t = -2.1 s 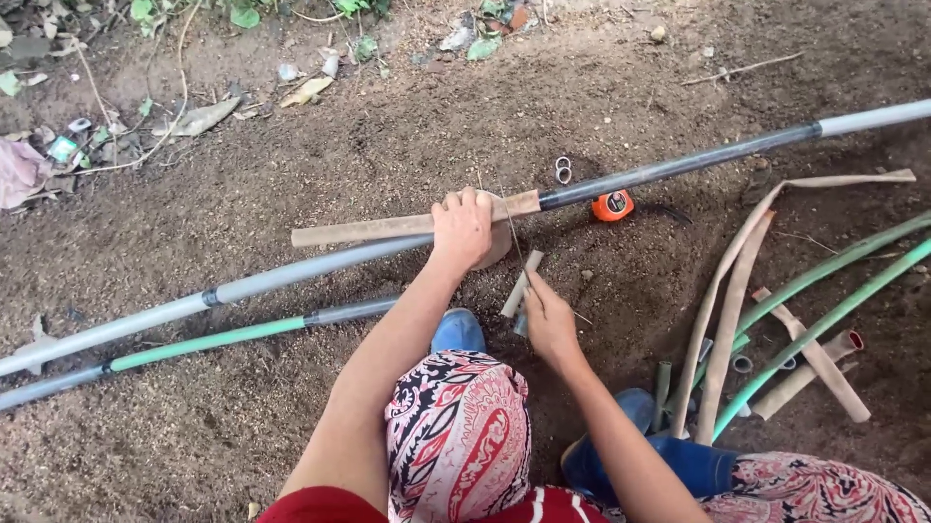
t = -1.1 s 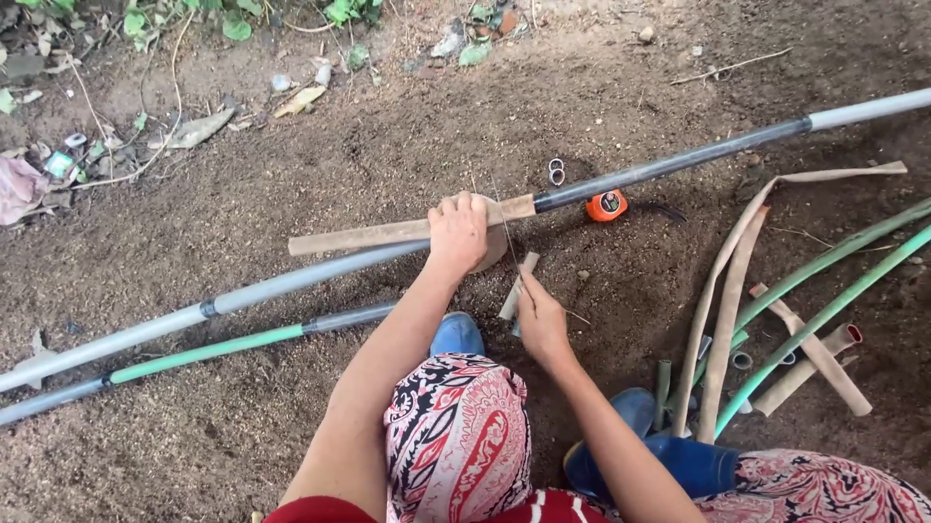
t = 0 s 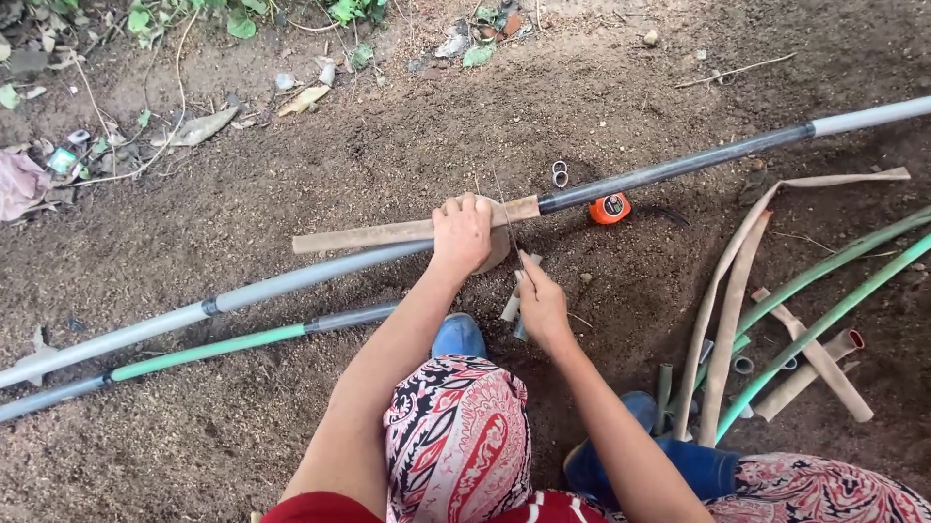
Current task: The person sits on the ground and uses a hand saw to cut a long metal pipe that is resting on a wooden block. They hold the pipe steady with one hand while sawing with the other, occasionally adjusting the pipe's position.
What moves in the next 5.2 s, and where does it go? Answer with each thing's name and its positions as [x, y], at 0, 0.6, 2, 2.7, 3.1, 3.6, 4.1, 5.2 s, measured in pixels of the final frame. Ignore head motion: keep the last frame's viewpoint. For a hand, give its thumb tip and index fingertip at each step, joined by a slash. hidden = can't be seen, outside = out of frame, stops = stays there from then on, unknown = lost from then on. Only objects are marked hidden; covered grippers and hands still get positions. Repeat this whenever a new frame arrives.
thin hacksaw blade: [512, 235] [521, 259] [518, 242] [516, 236] [520, 239] [519, 242] [521, 255] [520, 244]
right hand: [524, 281]/[521, 257] [528, 309]/[527, 283] [527, 284]/[525, 262] [530, 283]/[526, 262] [531, 284]/[527, 260] [533, 286]/[527, 263] [532, 300]/[529, 276] [532, 289]/[528, 265]

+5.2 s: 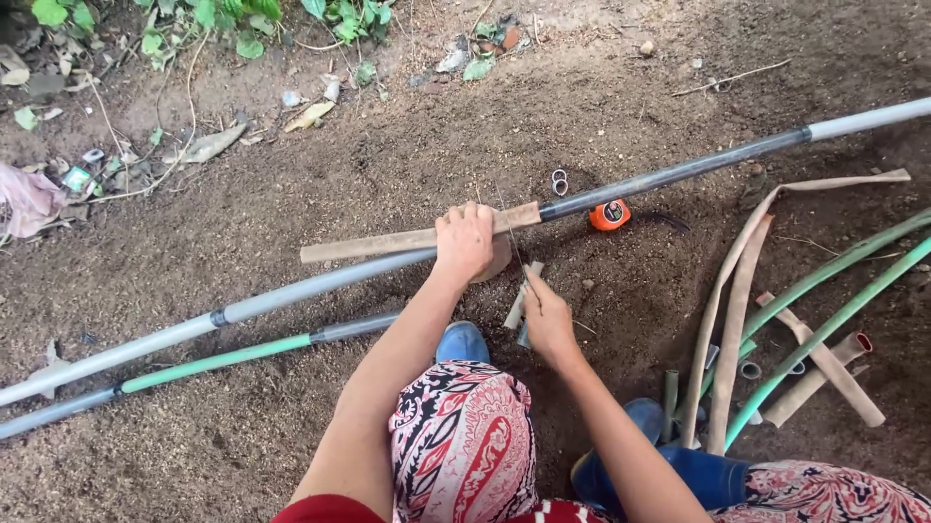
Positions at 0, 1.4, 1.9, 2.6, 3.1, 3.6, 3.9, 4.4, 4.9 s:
thin hacksaw blade: [516, 250] [523, 266] [518, 236] [522, 254] [516, 236] [524, 264] [517, 235] [521, 251] [524, 268]

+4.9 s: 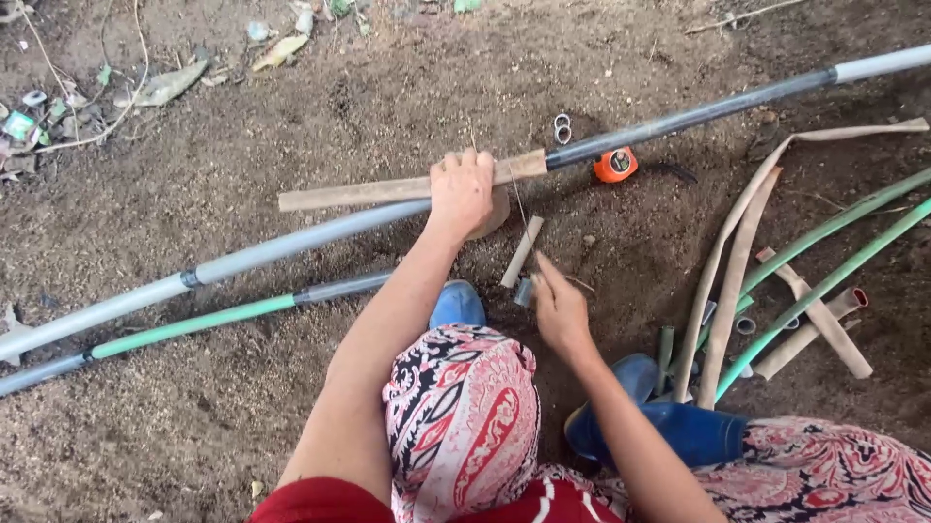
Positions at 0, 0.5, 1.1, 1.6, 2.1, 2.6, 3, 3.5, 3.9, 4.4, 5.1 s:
thin hacksaw blade: [527, 230] [524, 216] [524, 222] [528, 231] [524, 219] [523, 213] [524, 213] [522, 197] [518, 201] [519, 185] [521, 194]
left hand: [483, 172]/[480, 167] [483, 180]/[481, 174] [483, 173]/[479, 168] [483, 176]/[480, 169] [483, 182]/[481, 172] [482, 177]/[481, 169] [485, 177]/[481, 170] [497, 196]/[493, 165] [494, 157]/[480, 169] [498, 147]/[482, 162] [497, 149]/[484, 162]
right hand: [537, 273]/[535, 247] [534, 256]/[529, 232] [533, 272]/[530, 244] [541, 277]/[536, 248] [532, 274]/[531, 246] [534, 270]/[532, 241] [533, 265]/[532, 237] [533, 246]/[530, 224] [529, 248]/[525, 223] [531, 239]/[529, 212] [531, 249]/[529, 224]

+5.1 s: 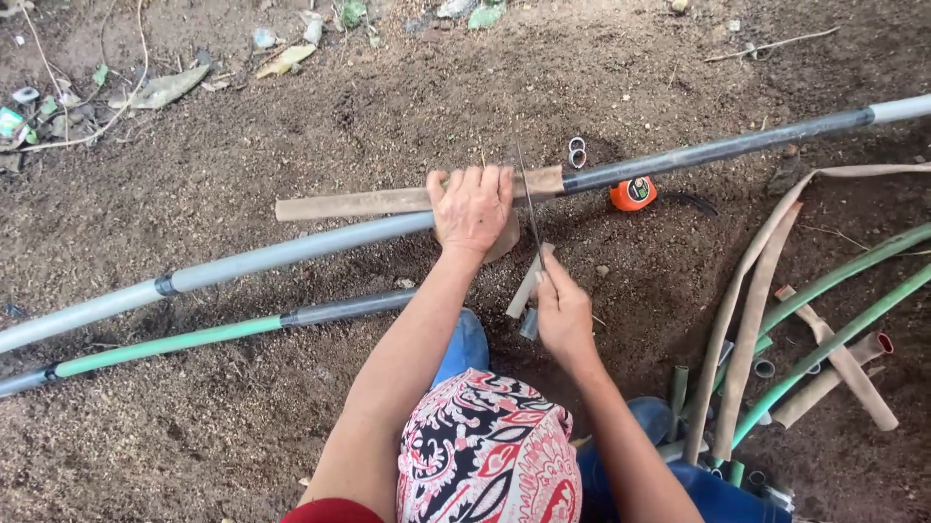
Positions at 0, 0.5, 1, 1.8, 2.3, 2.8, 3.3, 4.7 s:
thin hacksaw blade: [532, 218] [532, 219] [538, 248] [538, 248] [537, 245] [537, 242] [537, 244] [536, 223]
right hand: [541, 277]/[539, 249] [542, 281]/[539, 253] [544, 312]/[544, 278] [545, 311]/[546, 278] [544, 311]/[544, 277] [545, 306]/[544, 276] [548, 305]/[542, 273] [544, 282]/[541, 253]

